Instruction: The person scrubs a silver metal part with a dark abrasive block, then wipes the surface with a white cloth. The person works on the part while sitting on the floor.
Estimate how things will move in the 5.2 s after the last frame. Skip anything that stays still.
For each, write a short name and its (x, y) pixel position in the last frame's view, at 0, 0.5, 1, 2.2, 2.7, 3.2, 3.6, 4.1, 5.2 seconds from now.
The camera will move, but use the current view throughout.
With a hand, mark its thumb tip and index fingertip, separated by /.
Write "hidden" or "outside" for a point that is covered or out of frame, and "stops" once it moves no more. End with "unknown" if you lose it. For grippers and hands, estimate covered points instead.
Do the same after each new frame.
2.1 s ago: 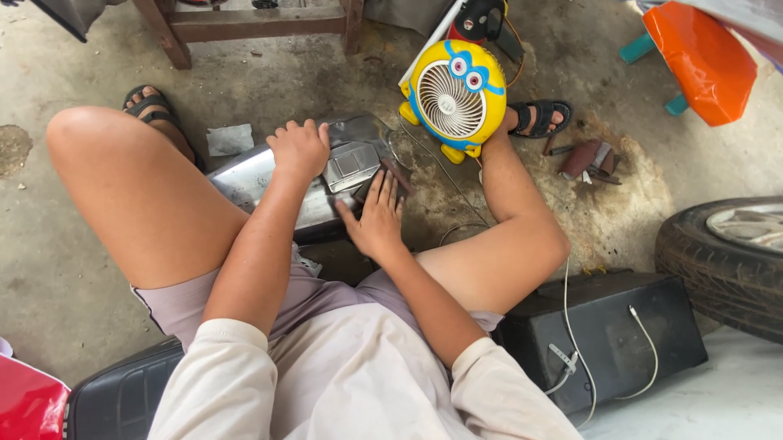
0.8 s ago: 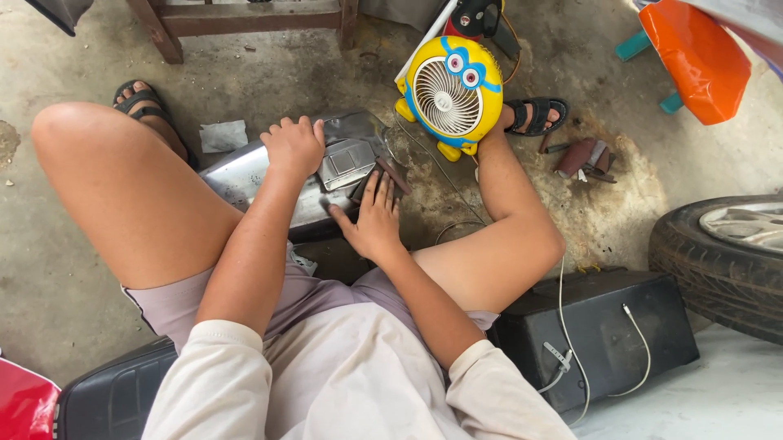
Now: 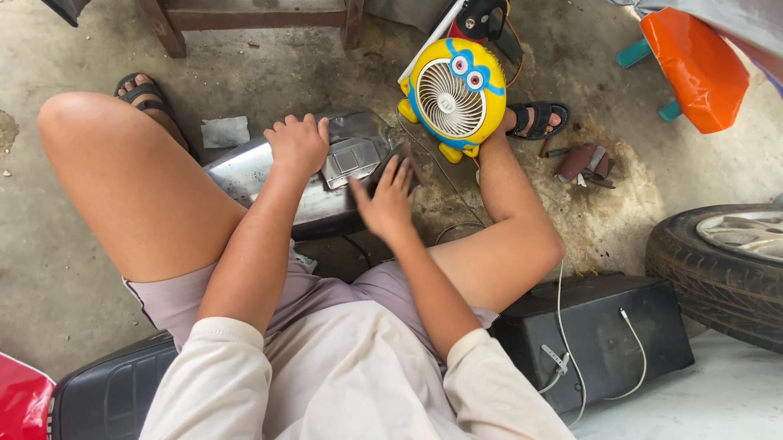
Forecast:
dark brown abrasive sanding pad: (405, 164) (393, 178) (405, 157) (398, 174) (409, 159) (409, 146) (407, 150) (410, 146) (395, 123)
right hand: (350, 181)/(396, 157) (332, 211)/(379, 170) (351, 178)/(393, 150) (339, 204)/(381, 169) (353, 183)/(387, 150) (368, 165)/(395, 139) (360, 177)/(389, 144) (372, 163)/(396, 140) (391, 135)/(375, 128)

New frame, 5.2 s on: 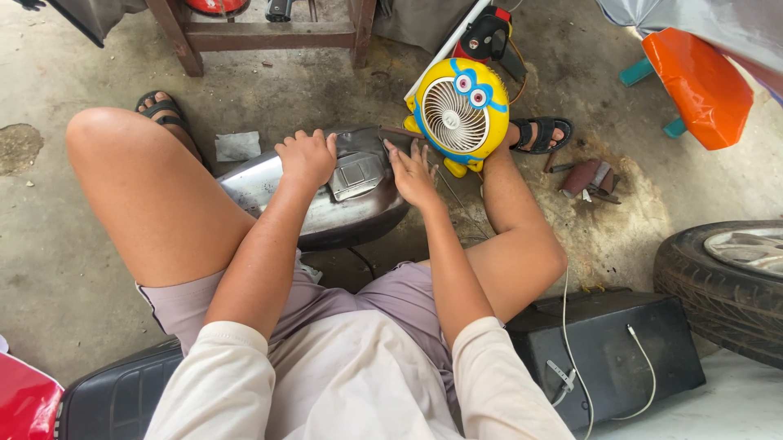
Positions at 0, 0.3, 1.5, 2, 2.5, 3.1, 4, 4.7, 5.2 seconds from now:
dark brown abrasive sanding pad: (399, 138) (399, 140) (376, 136) (378, 137) (394, 143) (379, 136) (377, 138) (381, 137) (368, 134)
right hand: (394, 150)/(380, 143) (388, 151)/(382, 142) (379, 145)/(361, 143) (393, 140)/(367, 150) (418, 136)/(389, 154) (390, 145)/(365, 147) (397, 136)/(369, 150) (386, 121)/(377, 152) (362, 119)/(362, 146)

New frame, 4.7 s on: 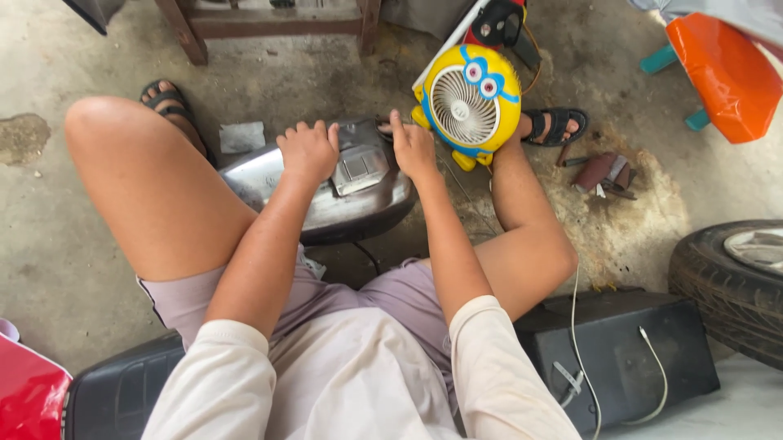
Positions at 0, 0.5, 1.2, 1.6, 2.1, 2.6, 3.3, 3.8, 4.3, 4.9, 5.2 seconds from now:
dark brown abrasive sanding pad: (387, 130) (373, 126) (351, 126) (376, 127) (369, 122) (371, 122) (373, 122) (384, 129) (380, 124) (371, 121) (361, 123)
left hand: (335, 125)/(319, 134) (332, 125)/(319, 134) (332, 123)/(316, 134) (332, 122)/(317, 135) (332, 123)/(316, 132) (331, 120)/(309, 110) stops
right hand: (393, 113)/(383, 145) (367, 110)/(368, 138) (356, 115)/(347, 141) (369, 112)/(369, 134) (368, 104)/(362, 123) (377, 101)/(362, 119) (375, 99)/(370, 123) (391, 113)/(374, 129) (391, 117)/(367, 129) (376, 108)/(362, 126) (360, 116)/(354, 135)

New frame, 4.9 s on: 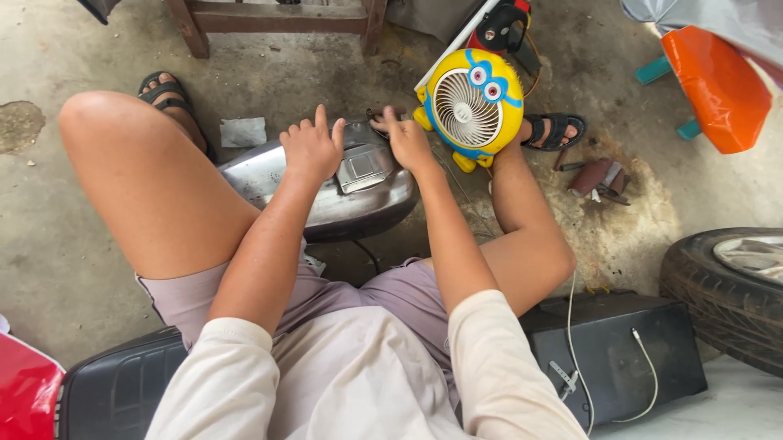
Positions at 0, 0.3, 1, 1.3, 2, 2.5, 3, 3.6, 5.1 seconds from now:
dark brown abrasive sanding pad: (379, 121) (369, 122) (368, 119) (357, 119) (361, 120) (380, 123) (390, 124) (413, 142) (400, 197)
left hand: (342, 119)/(318, 109) (342, 119)/(317, 108) (345, 120)/(313, 95) (344, 119)/(314, 94) (342, 119)/(312, 96) (343, 118)/(312, 95) (342, 119)/(313, 98) (344, 119)/(316, 100) (344, 120)/(318, 111)
right hand: (385, 108)/(369, 126) (369, 116)/(362, 134) (371, 104)/(366, 126) (353, 113)/(353, 148) (360, 114)/(357, 140) (379, 112)/(369, 134) (378, 117)/(374, 123) (389, 160)/(395, 140) (350, 217)/(388, 195)

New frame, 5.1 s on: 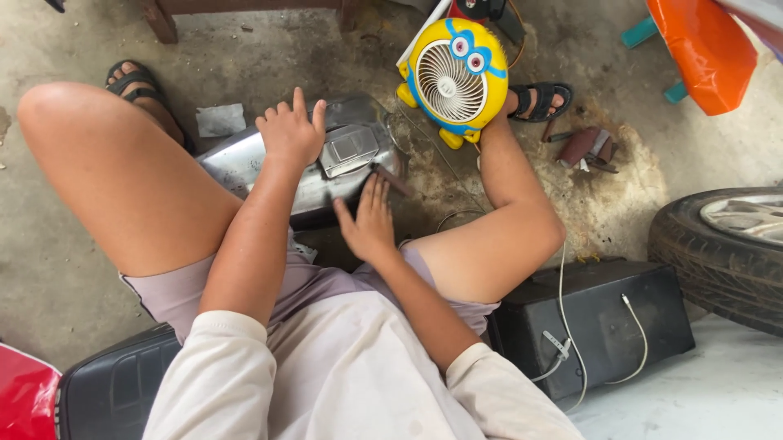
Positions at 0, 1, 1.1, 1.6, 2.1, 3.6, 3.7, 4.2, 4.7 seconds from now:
dark brown abrasive sanding pad: (387, 178) (408, 178) (400, 175) (410, 183) (411, 173) (396, 147) (393, 127) (385, 129) (399, 175)
right hand: (337, 202)/(375, 177) (364, 179)/(399, 166) (357, 190)/(392, 173) (373, 183)/(403, 171) (370, 171)/(402, 162) (355, 175)/(387, 135) (356, 156)/(388, 118) (361, 165)/(389, 125) (358, 188)/(386, 167)

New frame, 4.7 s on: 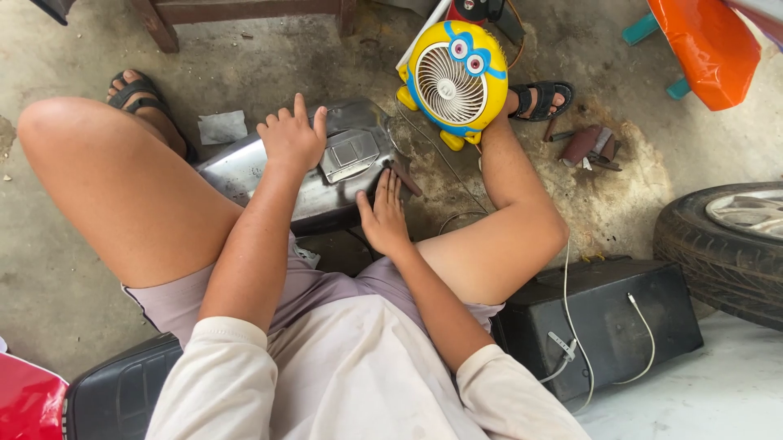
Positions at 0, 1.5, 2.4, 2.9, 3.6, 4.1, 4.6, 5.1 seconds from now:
silver metal fuel tank: (310, 182) (295, 180) (266, 175) (265, 125) (298, 113) stops
dark brown abrasive sanding pad: (400, 178) hidden hidden hidden (433, 128) (390, 158) (404, 151) (384, 79)
left hand: (324, 107)/(296, 99) (176, 140)/(154, 160) (118, 162)/(122, 188) (155, 103)/(143, 127) (230, 23)/(208, 22) (345, 7)/(324, 21) (389, 31)/(370, 39) outside
right hand: (359, 192)/(387, 171) (402, 131)/(401, 139) (381, 119)/(385, 153) (418, 99)/(416, 134) (439, 127)/(438, 127) (353, 174)/(374, 146) (379, 171)/(394, 138) (392, 82)/(373, 75)

